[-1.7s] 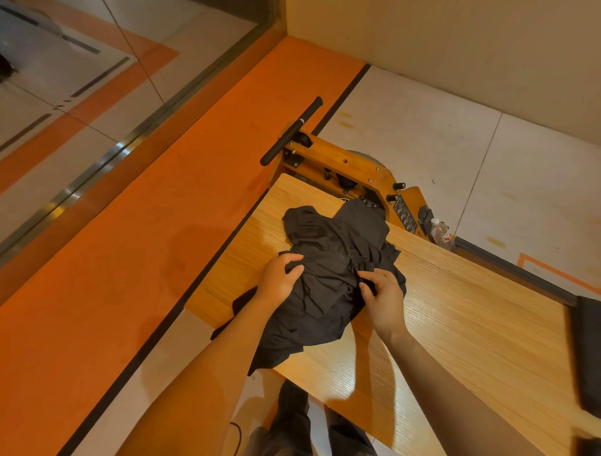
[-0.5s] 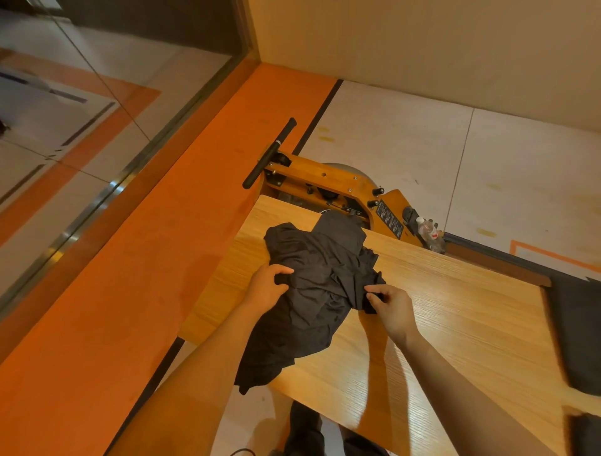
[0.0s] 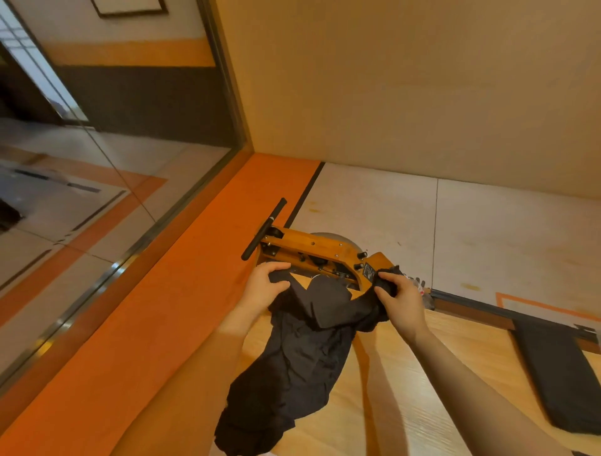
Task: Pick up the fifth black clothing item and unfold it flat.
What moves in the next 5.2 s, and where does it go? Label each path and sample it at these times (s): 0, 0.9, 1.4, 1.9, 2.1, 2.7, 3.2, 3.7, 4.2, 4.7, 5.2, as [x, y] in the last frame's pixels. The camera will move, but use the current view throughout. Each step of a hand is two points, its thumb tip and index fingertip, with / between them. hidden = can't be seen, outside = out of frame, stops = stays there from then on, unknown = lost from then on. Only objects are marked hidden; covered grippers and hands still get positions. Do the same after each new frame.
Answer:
black sleeveless shirt: [317, 329] [437, 270] [458, 280] [482, 234] [501, 190] [495, 242] [448, 359] [417, 380] [417, 384] [424, 378] [425, 379]
left hand: [288, 283]/[291, 265] [349, 168]/[350, 141] [389, 170]/[382, 147] [411, 121]/[401, 101] [426, 64]/[415, 42] [394, 187]/[392, 171] [358, 331]/[355, 310] [328, 381]/[330, 357] [335, 352]/[334, 338] [379, 361]/[378, 333] [401, 400]/[401, 360]
right hand: [378, 289]/[379, 274] outside outside outside outside outside [556, 420]/[580, 395] outside outside/[531, 441] [489, 428]/[497, 400] [455, 436]/[469, 394]

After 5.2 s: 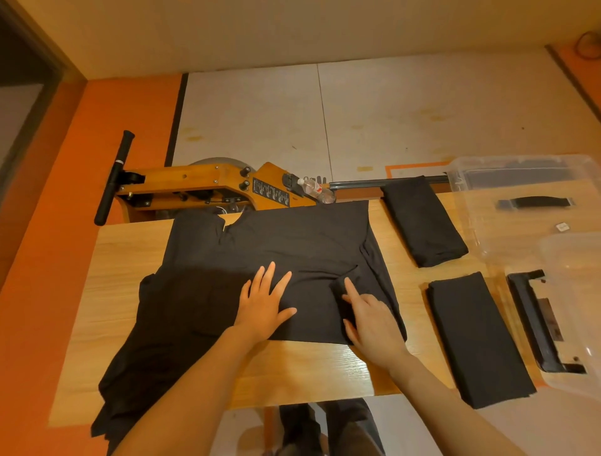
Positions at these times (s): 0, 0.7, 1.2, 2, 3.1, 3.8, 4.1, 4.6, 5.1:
black sleeveless shirt: [310, 277] [314, 276] [315, 285] [317, 305] [318, 315] [316, 317] stops
left hand: [294, 305]/[287, 269] [294, 311]/[284, 276] [289, 325]/[279, 289] [278, 346]/[260, 300] [241, 375]/[232, 341] [219, 356]/[207, 336] [218, 356]/[204, 340] [224, 361]/[221, 354] [214, 334]/[210, 319]
right hand: [342, 315]/[348, 275] [369, 286]/[379, 268] [352, 307]/[374, 275] [362, 339]/[385, 297] [355, 374]/[368, 351] [365, 358]/[366, 352] [398, 330]/[403, 320] [405, 337]/[399, 327] [398, 311]/[403, 302]

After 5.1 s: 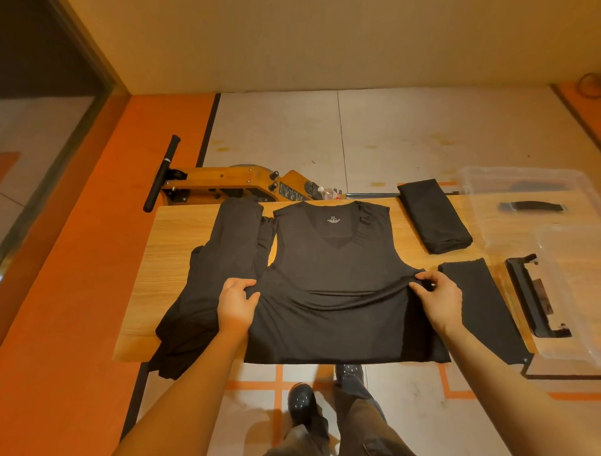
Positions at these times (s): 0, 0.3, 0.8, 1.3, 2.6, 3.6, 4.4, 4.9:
black sleeveless shirt: [340, 287] [343, 270] [340, 251] [339, 249] [339, 276] [339, 276] [340, 275] [338, 255]
left hand: [255, 292]/[252, 281] [255, 245]/[249, 233] [257, 200]/[252, 195] [281, 211]/[269, 197] [300, 311]/[280, 292] [255, 334]/[259, 326] [255, 329]/[261, 316] [252, 261]/[252, 251]
right hand: [412, 282]/[416, 276] [427, 238]/[422, 232] [423, 199]/[410, 197] [379, 221]/[380, 199] [366, 302]/[386, 282] [425, 333]/[431, 324] [430, 326]/[428, 318] [425, 263]/[426, 258]

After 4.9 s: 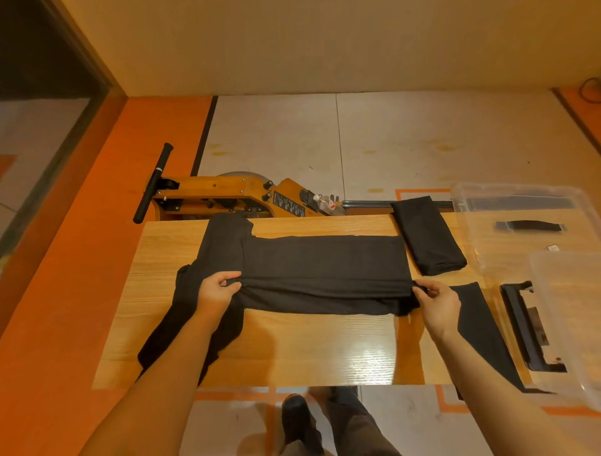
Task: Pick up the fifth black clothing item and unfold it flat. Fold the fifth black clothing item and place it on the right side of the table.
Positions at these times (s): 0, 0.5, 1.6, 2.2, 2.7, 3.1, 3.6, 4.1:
black sleeveless shirt: [327, 277] [327, 270] [329, 270] [329, 270] [333, 266] stops
left hand: [238, 285]/[238, 273] [245, 272]/[244, 258] [246, 265]/[251, 260] [262, 253]/[262, 246] [325, 275]/[317, 260] [333, 284]/[332, 280] [321, 280]/[327, 278] [306, 262]/[308, 261]
right hand: [417, 288]/[418, 282] [404, 272]/[405, 259] [407, 253]/[404, 248] [396, 251]/[393, 244] [353, 278]/[354, 273] [344, 286]/[344, 282] [338, 289]/[342, 285] [352, 293]/[344, 286]

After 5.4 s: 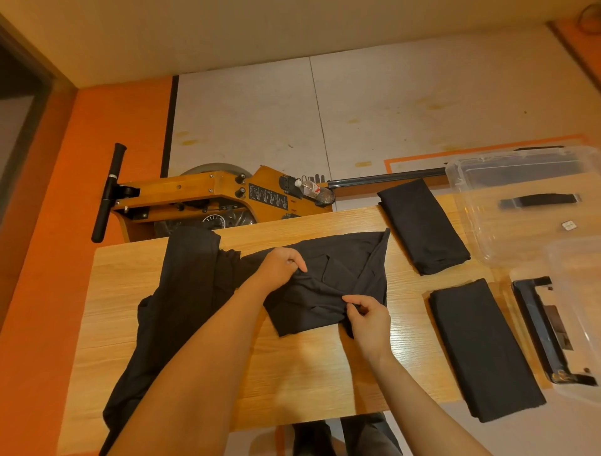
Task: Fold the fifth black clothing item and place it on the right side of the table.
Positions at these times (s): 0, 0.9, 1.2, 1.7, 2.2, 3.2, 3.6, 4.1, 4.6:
black sleeveless shirt: [327, 280] [299, 283] [260, 282] [279, 304] [294, 282] [266, 214] [249, 126] [283, 272] [292, 314]
left hand: [291, 264]/[305, 271] [233, 205]/[228, 202] [195, 180]/[187, 179] [194, 186]/[179, 176] [214, 197]/[213, 197] [219, 179]/[222, 157] [197, 126]/[201, 108] [255, 277]/[264, 273] [261, 320]/[267, 312]
right hand: [351, 304]/[344, 297] [376, 210]/[369, 195] [379, 185]/[370, 178] [383, 184]/[374, 174] [380, 187]/[362, 185] [330, 159]/[326, 137] [332, 124]/[329, 102] [358, 279]/[350, 268] [354, 321]/[352, 311]

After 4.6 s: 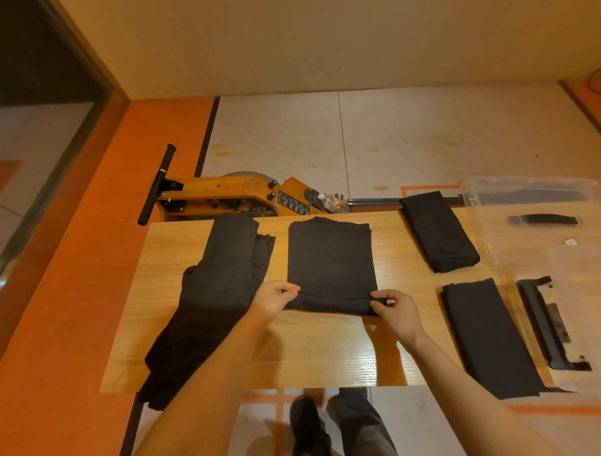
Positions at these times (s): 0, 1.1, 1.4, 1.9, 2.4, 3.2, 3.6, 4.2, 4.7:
black sleeveless shirt: [332, 268] [332, 252] [330, 251] [330, 252] [332, 257] [332, 257] [332, 257] [334, 251] [337, 255]
left hand: [294, 291]/[298, 286] [293, 278]/[294, 269] [292, 279]/[293, 269] [298, 282]/[293, 265] [307, 288]/[307, 264] [289, 267]/[283, 254] [287, 243]/[276, 235] [291, 236]/[289, 235] [291, 239]/[286, 231]
right hand: [373, 303]/[372, 294] [369, 281]/[369, 264] [369, 276]/[368, 260] [367, 278]/[375, 265] [360, 294]/[363, 276] [374, 263]/[381, 253] [366, 236]/[376, 233] [366, 232]/[365, 232] [370, 236]/[372, 229]

